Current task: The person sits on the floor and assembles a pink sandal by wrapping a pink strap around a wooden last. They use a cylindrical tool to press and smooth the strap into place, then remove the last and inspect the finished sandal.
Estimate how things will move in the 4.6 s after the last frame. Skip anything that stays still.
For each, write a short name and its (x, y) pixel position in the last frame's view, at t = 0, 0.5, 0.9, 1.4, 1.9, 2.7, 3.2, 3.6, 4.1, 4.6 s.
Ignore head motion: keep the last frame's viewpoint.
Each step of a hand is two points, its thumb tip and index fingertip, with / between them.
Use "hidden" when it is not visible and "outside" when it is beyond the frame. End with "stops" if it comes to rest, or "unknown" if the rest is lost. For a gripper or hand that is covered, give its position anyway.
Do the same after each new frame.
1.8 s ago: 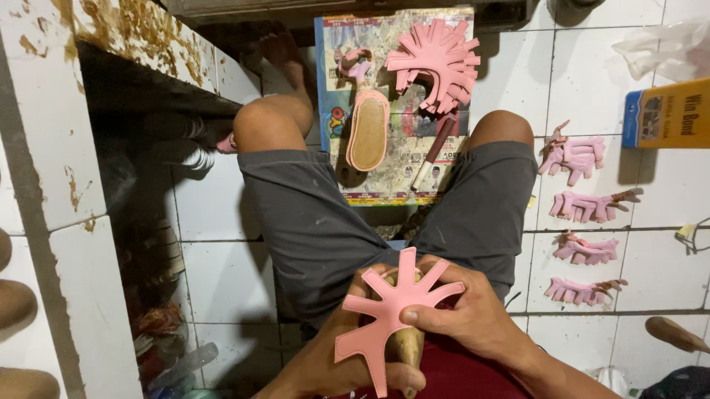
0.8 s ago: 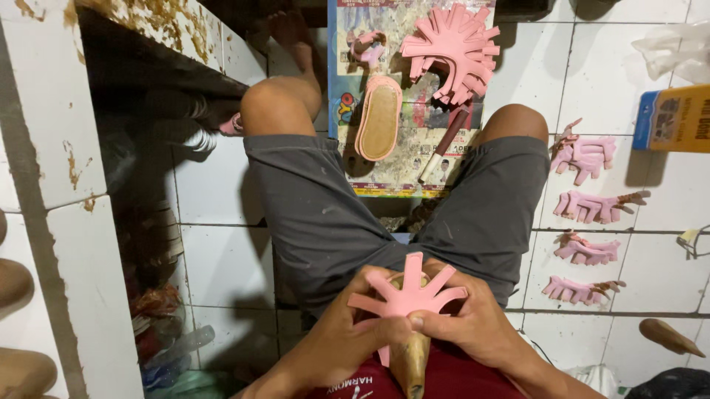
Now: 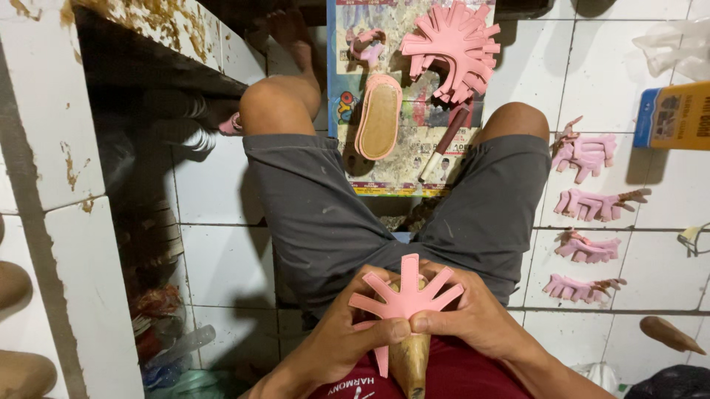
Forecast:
pink sandal strap upper: (405, 303) (395, 309) (374, 326) (406, 312) (405, 313) (393, 322) (401, 323) (404, 314) (396, 318) (364, 335)
wooden shoe last: (409, 346) (404, 353) (390, 362) (409, 357) (409, 359) (399, 361) (405, 360) (406, 357) (403, 360) (380, 369)
left hand: (399, 326)/(398, 287) (387, 331)/(385, 291) (369, 340)/(364, 291) (400, 336)/(397, 294) (403, 343)/(402, 297) (385, 343)/(382, 302) (391, 341)/(388, 296) (399, 336)/(400, 295) (389, 341)/(387, 299) (352, 353)/(346, 297)
right hand: (418, 322)/(397, 277) (410, 330)/(390, 290) (404, 339)/(396, 302) (415, 334)/(405, 303) (417, 334)/(405, 301) (414, 338)/(402, 290) (449, 347)/(426, 277) (416, 333)/(412, 317) (418, 337)/(408, 290) (403, 333)/(401, 331)

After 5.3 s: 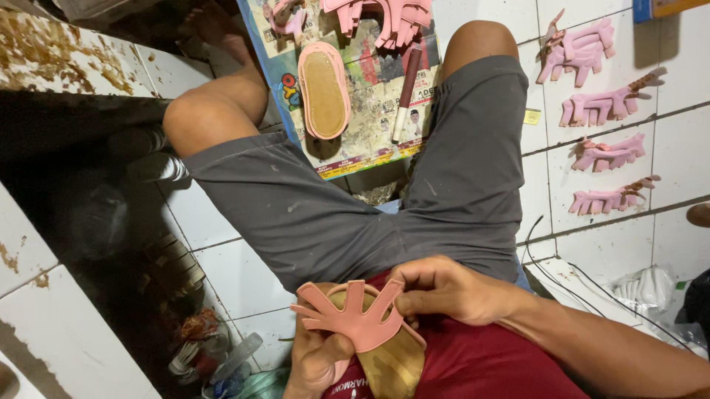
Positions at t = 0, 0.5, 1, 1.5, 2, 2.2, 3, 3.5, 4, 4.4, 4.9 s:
pink sandal strap upper: (357, 324) (357, 347) (365, 361) (402, 294) (439, 287) (445, 288) (386, 234) (436, 242) (392, 188) (371, 196) (387, 214)
wooden shoe last: (385, 354) (384, 367) (383, 371) (409, 335) (435, 331) (441, 329) (397, 281) (444, 268) (401, 233) (384, 239) (393, 254)
left hand: (347, 343)/(335, 286) (345, 369)/(338, 308) (351, 380)/(341, 316) (392, 319)/(389, 271) (420, 310)/(410, 285) (406, 305)/(403, 298) (358, 250)/(369, 227) (400, 248)/(408, 251) (358, 213)/(367, 209) (346, 218)/(362, 200) (355, 230)/(365, 224)
right hand: (398, 303)/(393, 311) (393, 322)/(389, 319) (389, 341)/(352, 319) (420, 315)/(380, 250) (458, 301)/(433, 255) (465, 296)/(442, 250) (399, 249)/(384, 217) (470, 215)/(435, 206) (403, 196)/(389, 174) (382, 209)/(374, 189) (398, 222)/(386, 208)

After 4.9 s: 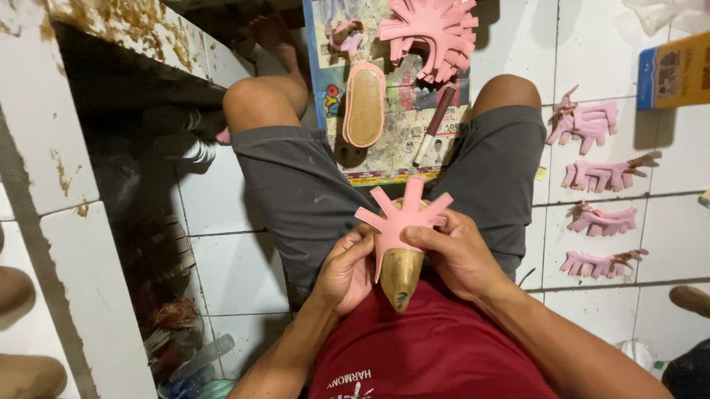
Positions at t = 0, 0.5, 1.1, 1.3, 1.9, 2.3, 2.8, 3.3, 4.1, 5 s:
pink sandal strap upper: (402, 225) (395, 187) (402, 213) (451, 281) (454, 297) (457, 335) (409, 289) (420, 302) (416, 310) (423, 322)
wooden shoe last: (401, 264) (400, 225) (399, 254) (447, 312) (448, 325) (457, 345) (412, 330) (414, 337) (410, 342) (413, 346)
left hand: (368, 235)/(378, 231) (363, 212)/(372, 211) (368, 226)/(375, 222) (409, 272)/(413, 277) (413, 288)/(421, 290) (430, 311)/(463, 224) (405, 298)/(392, 247) (413, 304)/(404, 272) (410, 319)/(401, 280) (415, 332)/(407, 289)
right hand: (413, 232)/(402, 219) (410, 184)/(394, 188) (420, 223)/(405, 196) (480, 273)/(447, 240) (491, 295)/(450, 259) (506, 334)/(467, 293) (418, 312)/(410, 226) (427, 246)/(433, 252) (428, 269)/(418, 247) (449, 297)/(429, 286)

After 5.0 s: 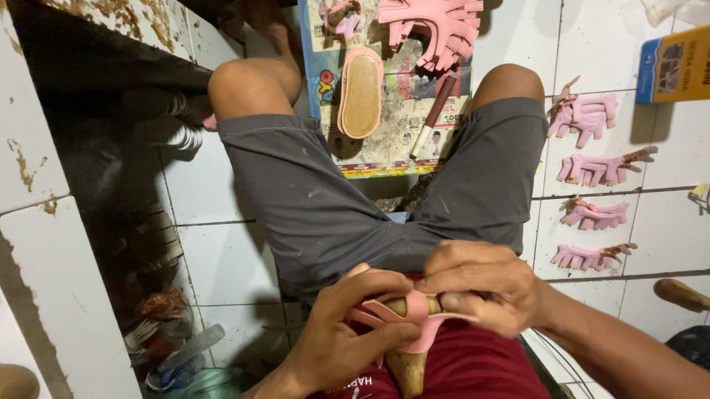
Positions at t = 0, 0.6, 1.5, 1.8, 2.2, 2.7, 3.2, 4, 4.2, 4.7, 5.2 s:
pink sandal strap upper: (420, 326) (423, 334) (416, 330) (429, 341) (428, 340) (421, 334) (421, 334) (419, 348) (419, 358) (429, 346) (427, 351)
wooden shoe last: (409, 350) (411, 358) (409, 350) (412, 355) (412, 356) (408, 351) (409, 353) (411, 356) (411, 365) (418, 355) (415, 356)
left hand: (412, 336)/(404, 291) (413, 349)/(398, 302) (407, 345)/(393, 298) (419, 361)/(397, 303) (419, 361)/(395, 304) (413, 354)/(400, 313) (414, 354)/(403, 306) (413, 372)/(401, 322) (410, 378)/(401, 332) (417, 369)/(401, 321) (412, 374)/(398, 322)
right hand: (447, 300)/(427, 288) (445, 296)/(418, 271) (444, 310)/(429, 295) (435, 298)/(422, 294) (423, 306)/(415, 305) (410, 292)/(419, 294) (410, 293)/(419, 297) (455, 338)/(432, 313) (452, 348)/(428, 322) (446, 313)/(425, 303) (421, 316)/(428, 318)

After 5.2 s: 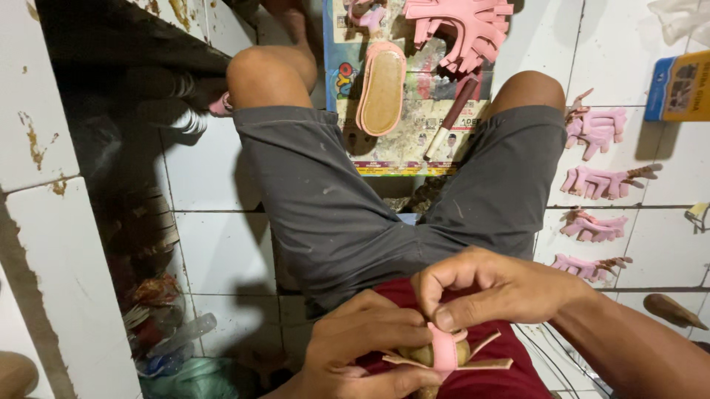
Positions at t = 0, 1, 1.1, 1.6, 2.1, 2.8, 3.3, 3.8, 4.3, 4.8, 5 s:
pink sandal strap upper: (444, 359) (433, 350) (430, 336) (422, 312) (417, 313) (394, 318) (413, 360) (414, 311) (420, 324) (453, 365) (437, 318)
wooden shoe last: (433, 365) (424, 360) (421, 355) (417, 345) (417, 344) (403, 346) (416, 369) (415, 345) (419, 355) (437, 370) (427, 357)
left hand: (427, 381)/(417, 328) (422, 369)/(416, 330) (419, 352)/(416, 313) (418, 314)/(411, 280) (413, 310)/(417, 283) (371, 321)/(376, 283) (400, 363)/(402, 314) (400, 309)/(402, 276) (409, 327)/(409, 289) (442, 380)/(448, 324) (431, 334)/(415, 253)
right hand: (438, 323)/(443, 325) (453, 350)/(439, 322) (451, 332)/(435, 308) (440, 284)/(426, 280) (444, 282)/(422, 260) (417, 284)/(409, 289) (435, 334)/(336, 267) (447, 269)/(441, 270) (439, 281)/(442, 292) (475, 336)/(378, 265) (450, 291)/(421, 214)

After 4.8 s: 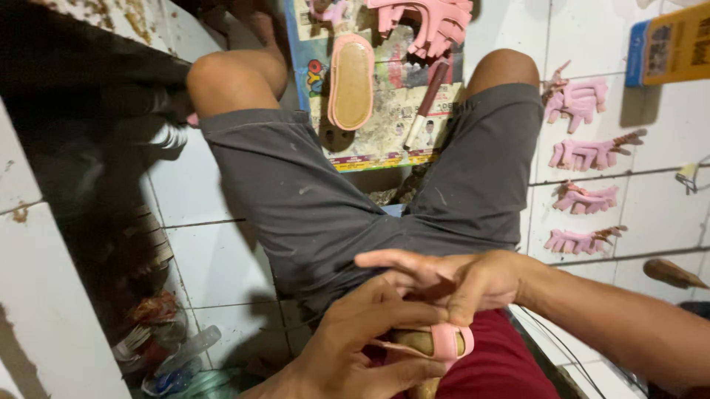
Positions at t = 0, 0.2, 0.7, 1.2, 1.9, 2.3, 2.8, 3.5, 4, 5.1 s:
pink sandal strap upper: (442, 351) (424, 306) (426, 311) (434, 317) (417, 322) (420, 337) (402, 196) (414, 207) (411, 211) (388, 155)
wooden shoe last: (426, 358) (418, 345) (432, 343) (439, 345) (421, 352) (427, 353) (407, 226) (414, 226) (411, 229) (398, 194)
left hand: (431, 368)/(432, 311) (419, 323)/(398, 243) (392, 295)/(396, 294) (414, 290)/(442, 224) (397, 290)/(407, 289) (411, 308)/(446, 321) (430, 238)/(411, 167) (415, 206)/(418, 183) (413, 207)/(416, 183) (325, 115)/(410, 123)
right hand: (459, 319)/(362, 260) (434, 277)/(402, 204) (451, 309)/(429, 266) (466, 314)/(451, 201) (441, 331)/(436, 209) (451, 345)/(421, 221) (423, 203)/(395, 202) (417, 209)/(393, 207) (411, 215)/(390, 209) (404, 212)/(419, 182)

